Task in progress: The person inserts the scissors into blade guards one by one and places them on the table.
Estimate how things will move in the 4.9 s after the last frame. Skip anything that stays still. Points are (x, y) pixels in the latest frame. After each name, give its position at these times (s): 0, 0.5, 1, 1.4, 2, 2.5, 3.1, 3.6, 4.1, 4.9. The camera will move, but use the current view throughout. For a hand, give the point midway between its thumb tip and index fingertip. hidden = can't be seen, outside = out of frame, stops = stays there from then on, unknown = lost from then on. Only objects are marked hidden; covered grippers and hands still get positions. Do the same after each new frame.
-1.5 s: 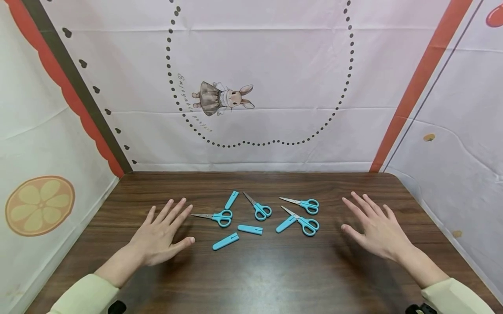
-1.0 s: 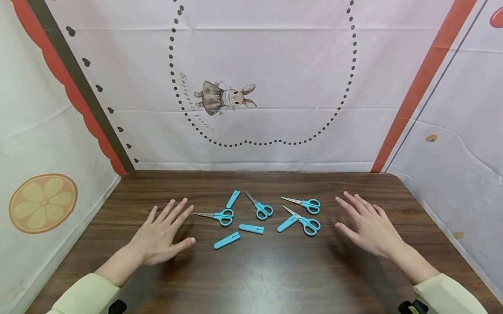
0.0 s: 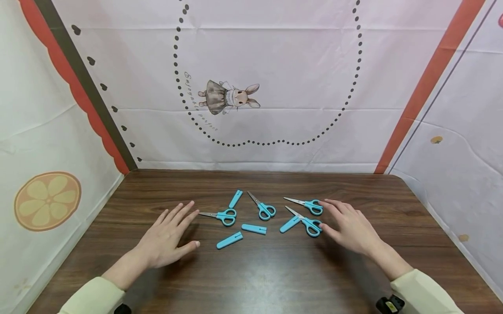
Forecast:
turquoise blade guard: (229, 240) (229, 240) (229, 240) (229, 240) (229, 240) (229, 240) (229, 240) (230, 240) (228, 240) (210, 243)
left hand: (195, 227) (199, 229) (204, 230) (210, 235) (216, 243) (217, 245) (219, 246) (220, 245) (219, 244) (200, 248)
right hand: (318, 214) (306, 215) (293, 210) (281, 206) (263, 211) (252, 213) (239, 209) (234, 210) (231, 209) (226, 211)

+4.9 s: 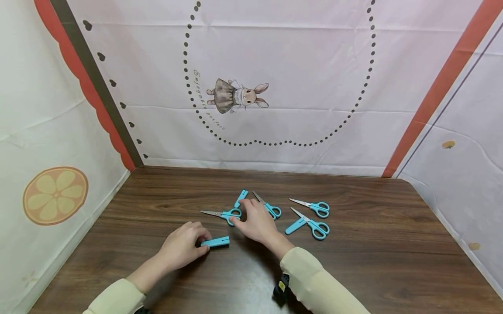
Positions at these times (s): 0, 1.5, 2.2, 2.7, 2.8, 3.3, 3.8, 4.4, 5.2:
turquoise-handled scissors: (226, 215) (225, 216) (227, 215) (227, 216) (227, 214) (231, 211) (241, 213) (252, 219) (272, 220)
turquoise blade guard: (215, 242) (202, 237) (202, 236) (202, 237) (202, 237) (202, 236) (207, 237) (210, 235) (222, 232)
left hand: (206, 247) (192, 244) (193, 243) (192, 244) (192, 244) (192, 242) (197, 243) (200, 242) (212, 236)
right hand: (232, 210) (224, 215) (228, 214) (231, 215) (231, 215) (236, 212) (244, 212) (256, 217) (276, 219)

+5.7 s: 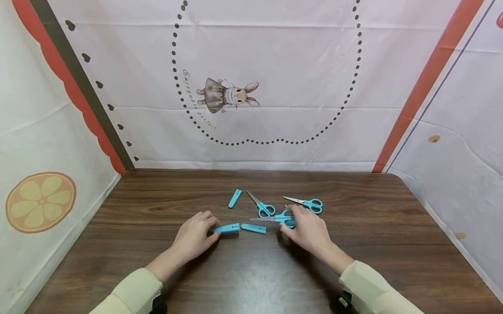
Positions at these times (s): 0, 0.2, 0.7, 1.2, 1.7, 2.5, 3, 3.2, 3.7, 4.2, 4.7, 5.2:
turquoise blade guard: (226, 229) (230, 226) (236, 217) (240, 216) (240, 216) (244, 219) (246, 219) (246, 219) (248, 219) stops
left hand: (216, 232) (219, 229) (226, 221) (230, 219) (230, 219) (234, 221) (236, 222) (237, 222) (239, 221) stops

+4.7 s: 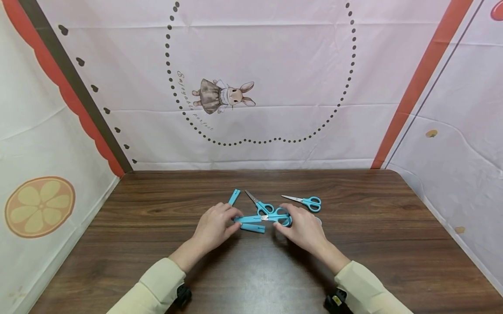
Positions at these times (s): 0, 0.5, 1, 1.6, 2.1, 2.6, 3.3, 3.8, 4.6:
turquoise-handled scissors: (271, 217) (272, 215) (272, 215) (272, 215) (269, 215) (269, 216) (267, 217) (264, 218) (249, 223)
turquoise blade guard: (248, 219) (249, 217) (251, 217) (253, 216) (255, 215) (255, 216) (254, 216) (250, 218) (233, 225)
left hand: (238, 222) (239, 220) (242, 219) (244, 219) (246, 216) (245, 216) (243, 217) (240, 219) (223, 229)
right hand: (274, 216) (276, 213) (276, 213) (275, 213) (274, 213) (274, 216) (272, 215) (268, 217) (252, 223)

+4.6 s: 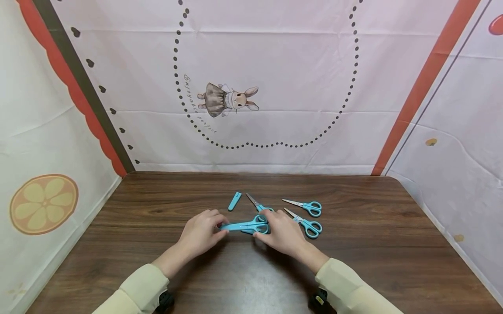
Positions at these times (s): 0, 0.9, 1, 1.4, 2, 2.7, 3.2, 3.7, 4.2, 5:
turquoise-handled scissors: (251, 225) (235, 226) (234, 225) (229, 224) (222, 224) stops
turquoise blade guard: (235, 227) (219, 229) (217, 229) (212, 228) (205, 228) stops
left hand: (225, 230) (208, 233) (206, 234) (201, 234) (194, 234) stops
right hand: (253, 225) (237, 224) (235, 223) (231, 222) (224, 221) (221, 221) stops

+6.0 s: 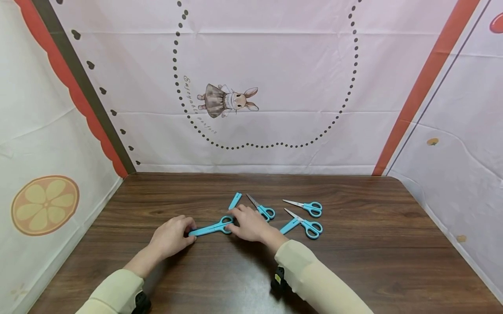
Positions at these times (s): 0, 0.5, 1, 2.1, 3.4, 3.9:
left hand: (191, 235) (192, 235) (199, 233) (230, 228) (247, 230) (247, 233)
right hand: (223, 220) (232, 215) (243, 211) (258, 206) stops

